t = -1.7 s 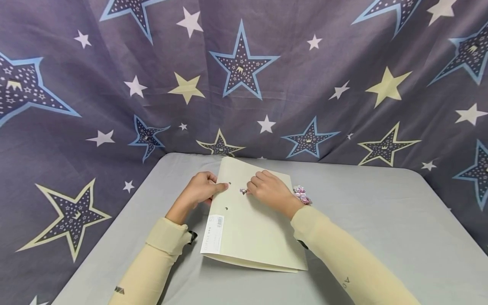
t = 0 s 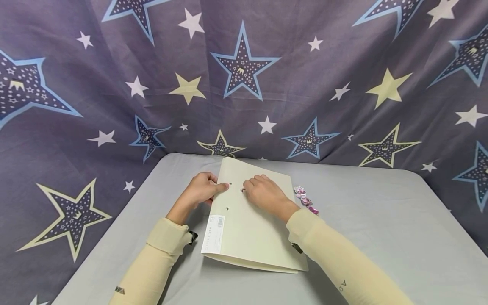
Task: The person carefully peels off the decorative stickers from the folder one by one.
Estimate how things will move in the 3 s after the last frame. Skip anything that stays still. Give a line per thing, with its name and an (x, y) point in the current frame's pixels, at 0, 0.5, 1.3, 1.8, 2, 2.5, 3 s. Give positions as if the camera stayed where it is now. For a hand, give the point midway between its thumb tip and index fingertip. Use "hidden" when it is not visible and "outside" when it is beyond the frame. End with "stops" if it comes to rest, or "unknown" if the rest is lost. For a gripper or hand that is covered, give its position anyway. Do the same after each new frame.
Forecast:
small shiny decorative sticker: (243, 190) (244, 190) (254, 187) (273, 188) (280, 189) (295, 190) (300, 191)
right hand: (242, 189) (241, 187) (254, 186) (272, 185) (280, 184) (294, 186) (299, 188)

